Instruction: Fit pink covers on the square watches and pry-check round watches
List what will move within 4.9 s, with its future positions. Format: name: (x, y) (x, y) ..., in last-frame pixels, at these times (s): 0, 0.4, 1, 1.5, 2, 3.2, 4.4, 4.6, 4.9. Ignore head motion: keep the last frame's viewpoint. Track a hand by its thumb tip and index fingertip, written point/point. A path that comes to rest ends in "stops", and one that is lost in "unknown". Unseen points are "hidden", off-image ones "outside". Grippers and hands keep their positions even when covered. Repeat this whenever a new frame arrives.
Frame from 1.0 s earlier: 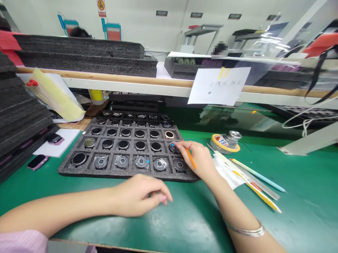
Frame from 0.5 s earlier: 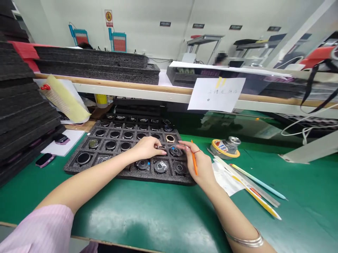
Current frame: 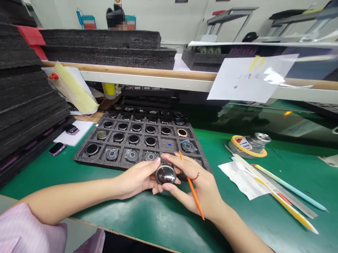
orange plastic pry tool: (192, 188) (194, 189) (224, 175) (211, 183) (186, 186) (213, 205) (224, 162) (225, 159) (215, 160)
round black smartwatch: (166, 175) (165, 178) (167, 176) (167, 176) (165, 174) (159, 168) (171, 145) stops
left hand: (164, 156)/(176, 179) (167, 161)/(167, 182) (165, 160)/(182, 175) (167, 161)/(180, 180) (167, 162)/(171, 178) (159, 151)/(180, 172) (171, 139)/(172, 137) (161, 135)/(161, 134) (156, 146)/(151, 140)
right hand: (163, 182)/(163, 159) (169, 177)/(165, 175) (195, 155)/(197, 154) (183, 167)/(184, 168) (160, 185)/(163, 165) (178, 191)/(179, 195) (201, 151)/(206, 151) (203, 148)/(208, 148) (197, 150)/(198, 149)

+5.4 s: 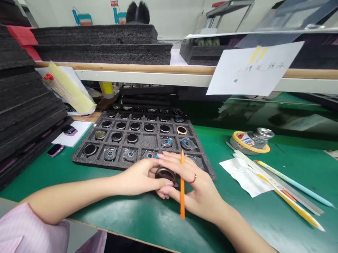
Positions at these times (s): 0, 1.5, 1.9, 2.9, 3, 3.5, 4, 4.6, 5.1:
orange plastic pry tool: (183, 184) (202, 187) (201, 177) (196, 174) (196, 174) (193, 187) (229, 172) (220, 178) (214, 174)
round black smartwatch: (166, 176) (168, 177) (168, 174) (150, 141) stops
round black smartwatch: (132, 138) (132, 138) (132, 138) (134, 139) (142, 139) (166, 172) (169, 171) (170, 171) (160, 185)
left hand: (178, 181)/(172, 177) (165, 160)/(177, 182) (169, 163)/(174, 172) (142, 142)/(135, 140) (149, 143)/(143, 143) (168, 153)/(170, 179) (169, 156)/(186, 171) (169, 158)/(186, 171) (166, 179)/(171, 190)
right hand: (161, 185)/(158, 162) (176, 174)/(177, 174) (179, 167)/(178, 165) (180, 163)/(175, 162) (180, 163)/(174, 160) (173, 174)/(165, 174) (201, 151)/(201, 150) (190, 157)/(193, 157) (186, 155)/(172, 159)

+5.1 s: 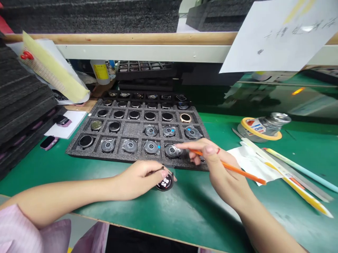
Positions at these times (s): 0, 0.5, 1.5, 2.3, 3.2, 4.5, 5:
orange plastic pry tool: (228, 167) (186, 187) (181, 177) (184, 180) (187, 177) (185, 180) (183, 188)
round black smartwatch: (164, 181) (156, 186) (157, 188) (161, 192) (154, 170) (128, 130) (128, 130)
round black smartwatch: (130, 145) (130, 145) (130, 145) (130, 145) (130, 145) (128, 149) (154, 175)
left hand: (169, 172)/(175, 183) (158, 206)/(161, 175) (159, 200)/(158, 180) (159, 199)/(164, 184) (159, 170)/(161, 156) (126, 153)/(138, 146) (154, 151)/(165, 171)
right hand: (194, 146)/(176, 150) (164, 186)/(165, 190) (165, 178)/(170, 190) (163, 170)/(159, 167) (166, 166)/(162, 164) (170, 167)/(163, 166) (160, 179)/(157, 161)

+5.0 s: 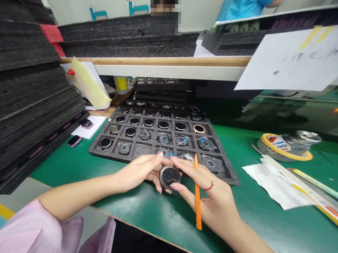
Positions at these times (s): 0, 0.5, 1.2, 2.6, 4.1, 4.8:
orange plastic pry tool: (198, 192) (205, 193) (243, 186) (203, 198) (202, 194) (257, 193)
round black smartwatch: (170, 177) (171, 176) (173, 177) (144, 152) stops
round black smartwatch: (105, 142) (105, 142) (105, 142) (105, 142) (175, 172) (177, 175)
left hand: (172, 154)/(180, 175) (171, 158)/(177, 182) (170, 159)/(186, 171) (134, 142)/(135, 137) (176, 156)/(186, 168) (174, 155)/(195, 171)
right hand: (175, 182)/(173, 164) (177, 186)/(173, 172) (206, 167)/(213, 163) (183, 182)/(176, 181) (178, 180)/(177, 170) (219, 168)/(222, 167)

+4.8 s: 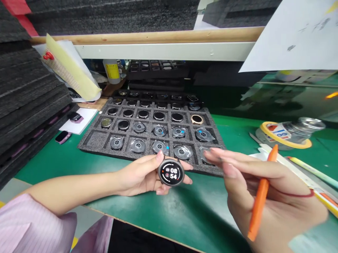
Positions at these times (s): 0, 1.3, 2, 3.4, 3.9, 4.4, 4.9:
orange plastic pry tool: (263, 193) (205, 199) (195, 193) (239, 179) (225, 181) (208, 197) (217, 191)
round black smartwatch: (171, 172) (101, 131) hidden (97, 137) stops
round black smartwatch: (124, 124) (124, 124) (123, 125) (169, 180) stops
left hand: (167, 150)/(191, 167) (111, 134)/(108, 127) (128, 130)/(123, 125) (166, 156)/(186, 176) (166, 156)/(186, 175) (165, 157)/(178, 180) (165, 157)/(184, 180)
right hand: (218, 164)/(222, 163) (181, 182)/(173, 182) (176, 176)/(168, 176) (204, 154)/(205, 153) (193, 158)/(194, 161) (178, 178)/(174, 183) (184, 170)/(181, 172)

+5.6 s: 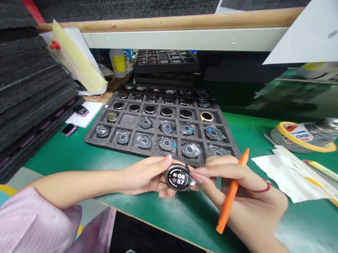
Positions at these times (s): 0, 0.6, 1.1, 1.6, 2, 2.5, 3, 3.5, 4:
orange plastic pry tool: (233, 191) outside outside (202, 183) (193, 190) (205, 188) (225, 187) (268, 243) outside
round black smartwatch: (178, 178) (166, 174) (171, 181) (172, 179) (171, 178) (173, 179) (166, 175) (164, 188) (170, 189)
left hand: (175, 153)/(193, 176) (176, 175)/(175, 174) (169, 193)/(180, 169) (171, 193)/(175, 171) (171, 190)/(177, 170) (171, 191)/(177, 171) (164, 185)/(171, 167) (160, 197)/(172, 179) (166, 200)/(178, 181)
right hand: (191, 170)/(196, 173) (337, 110)/(324, 116) outside (176, 176)/(177, 180) (173, 185)/(174, 194) (187, 182)/(186, 177) (194, 174)/(209, 185) (224, 216)/(225, 207) (253, 227)/(253, 245)

